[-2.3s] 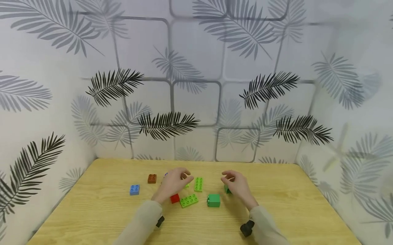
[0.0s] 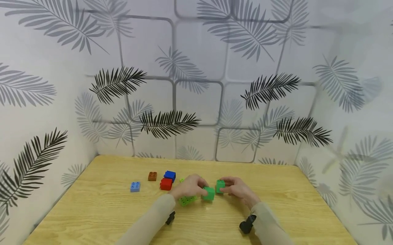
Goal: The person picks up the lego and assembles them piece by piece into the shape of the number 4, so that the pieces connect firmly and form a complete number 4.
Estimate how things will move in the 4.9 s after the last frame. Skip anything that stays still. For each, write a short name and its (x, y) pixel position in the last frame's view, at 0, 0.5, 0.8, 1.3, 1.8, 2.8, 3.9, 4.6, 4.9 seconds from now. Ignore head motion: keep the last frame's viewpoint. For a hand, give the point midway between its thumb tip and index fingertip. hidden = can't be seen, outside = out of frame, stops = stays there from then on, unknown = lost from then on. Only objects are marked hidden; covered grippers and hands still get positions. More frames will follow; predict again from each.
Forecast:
green square brick: (209, 194) (204, 184) (206, 181) (208, 181) (212, 182) stops
green square brick: (220, 187) (215, 188) (213, 190) (211, 191) stops
left hand: (209, 187) (204, 178) (206, 178) (210, 175) (213, 176) (214, 179) (204, 177) stops
right hand: (219, 179) (213, 181) (213, 183) (212, 183) (211, 184) (212, 184) (212, 175) stops

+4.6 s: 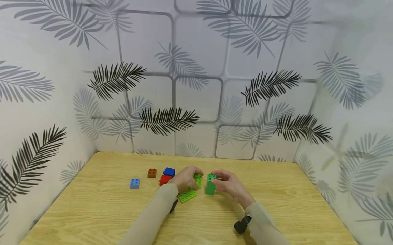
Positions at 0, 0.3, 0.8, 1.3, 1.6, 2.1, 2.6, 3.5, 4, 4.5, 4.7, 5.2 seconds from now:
long lime green plate: (198, 180) (197, 180) (197, 177) (196, 172) (197, 170) (202, 171) (206, 174) stops
left hand: (202, 177) (201, 176) (202, 176) (204, 171) (205, 168) (208, 166) (212, 169) (215, 171) (214, 172) (202, 175) (198, 181) (194, 190)

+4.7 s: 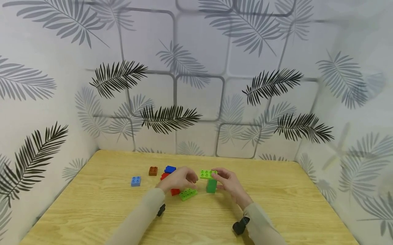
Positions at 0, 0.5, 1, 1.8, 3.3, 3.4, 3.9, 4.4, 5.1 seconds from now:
long lime green plate: (189, 194) (189, 194) (192, 184) (194, 169) (201, 170) stops
left hand: (199, 180) (194, 188) (196, 180) (201, 165) (208, 166) (208, 166) (208, 166) (207, 166) (192, 168)

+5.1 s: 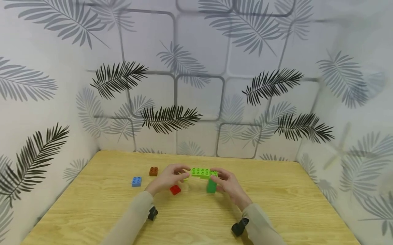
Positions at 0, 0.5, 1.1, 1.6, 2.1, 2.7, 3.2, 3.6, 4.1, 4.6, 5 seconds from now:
small flat red plate: (175, 190) (175, 190) (176, 190) (179, 190) (185, 179) (191, 177) (195, 177) stops
left hand: (192, 169) (179, 179) (181, 187) (182, 186) (189, 175) (197, 170) (199, 169) (200, 169) (201, 169) (201, 166) (201, 165)

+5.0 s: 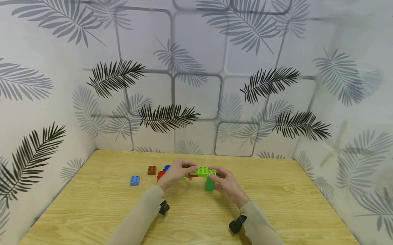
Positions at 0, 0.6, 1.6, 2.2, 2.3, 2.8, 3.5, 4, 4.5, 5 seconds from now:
small square lime green plate: (184, 178) (184, 178) (184, 176) (183, 181) (183, 182) (182, 184) (182, 170) (185, 161) (192, 159) (197, 160)
left hand: (199, 164) (199, 162) (187, 170) (187, 178) (186, 179) (186, 182) (188, 166) (190, 158) (196, 155) (201, 157)

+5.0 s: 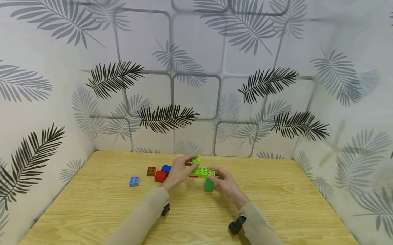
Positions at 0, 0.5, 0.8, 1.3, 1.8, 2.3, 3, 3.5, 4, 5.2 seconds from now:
small square lime green plate: (196, 160) (201, 162) (206, 164) (210, 168) (210, 171) stops
left hand: (200, 157) (204, 159) (208, 161) (212, 165) (213, 168) (213, 169) (212, 169) (212, 168) (205, 166) (181, 162)

